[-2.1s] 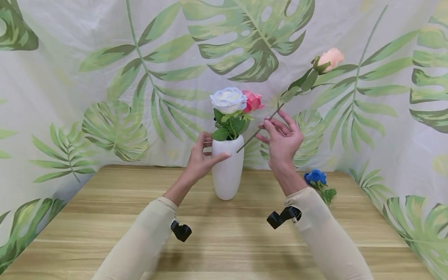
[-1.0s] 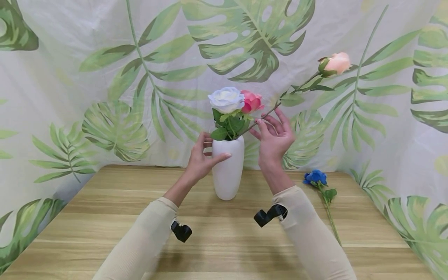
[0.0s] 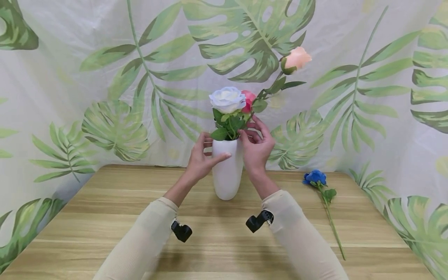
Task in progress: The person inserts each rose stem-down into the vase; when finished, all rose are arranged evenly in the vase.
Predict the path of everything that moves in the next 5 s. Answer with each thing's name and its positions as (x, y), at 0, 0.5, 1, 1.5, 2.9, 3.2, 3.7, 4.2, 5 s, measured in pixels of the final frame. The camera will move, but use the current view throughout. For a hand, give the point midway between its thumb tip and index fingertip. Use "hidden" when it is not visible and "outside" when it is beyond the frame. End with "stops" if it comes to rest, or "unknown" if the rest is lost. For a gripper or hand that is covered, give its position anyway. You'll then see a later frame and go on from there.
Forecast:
peach rose: (296, 60) (282, 65) (267, 65) (274, 68) (253, 87) (257, 88) (251, 94) (239, 106) (234, 107)
right hand: (237, 122) (236, 116) (232, 120) (236, 114) (232, 119) (234, 116) (233, 118) (227, 129) (238, 141)

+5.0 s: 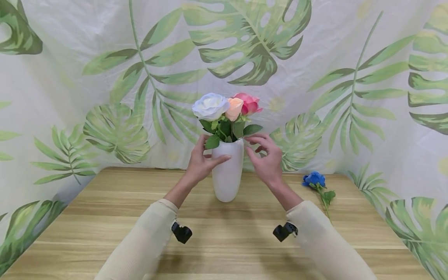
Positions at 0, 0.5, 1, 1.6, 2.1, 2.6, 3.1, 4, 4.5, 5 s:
blue rose: (314, 180) (314, 180) (314, 180) (314, 180) (315, 181) (314, 181) (305, 176) (302, 155) (301, 144) (299, 134)
right hand: (237, 142) (264, 158) (288, 182) (316, 205) (321, 217) (317, 217) (310, 212) (297, 198) (290, 189) (285, 181)

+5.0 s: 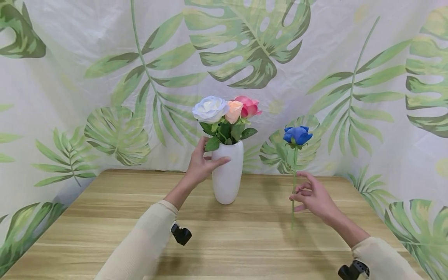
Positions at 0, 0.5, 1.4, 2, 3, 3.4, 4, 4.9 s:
blue rose: (298, 137) (296, 129) (296, 119) (308, 100) (315, 74) (326, 72) (329, 77) (314, 93)
left hand: (215, 147) (215, 148) (212, 156) (213, 163) stops
right hand: (284, 183) (278, 177) (272, 169) (270, 151) (261, 130) (263, 121) (259, 116) (248, 127)

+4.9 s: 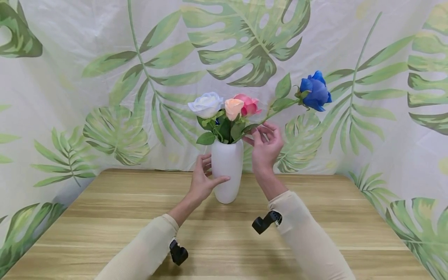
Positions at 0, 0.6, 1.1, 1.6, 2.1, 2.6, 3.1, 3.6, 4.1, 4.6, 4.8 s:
blue rose: (315, 92) (298, 93) (295, 90) (292, 86) (283, 79) (271, 82) (258, 95) (268, 104) (264, 96) (256, 98) (253, 98)
right hand: (248, 127) (243, 124) (247, 119) (246, 118) (240, 117) (234, 121) (232, 133) (238, 122) (239, 117) (236, 120) (233, 121)

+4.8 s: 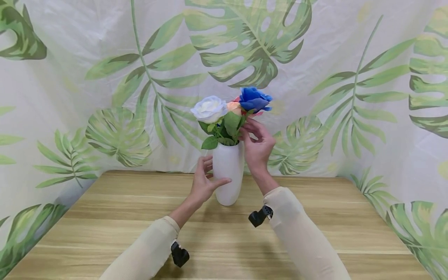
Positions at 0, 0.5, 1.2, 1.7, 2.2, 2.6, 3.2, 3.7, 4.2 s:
blue rose: (255, 100) (252, 105) (252, 98) (246, 102) (243, 105) (240, 109) (241, 106) (241, 105) (237, 119)
right hand: (235, 123) (232, 127) (233, 120) (231, 124) (230, 128) (228, 131) (228, 127) (229, 124) (227, 136)

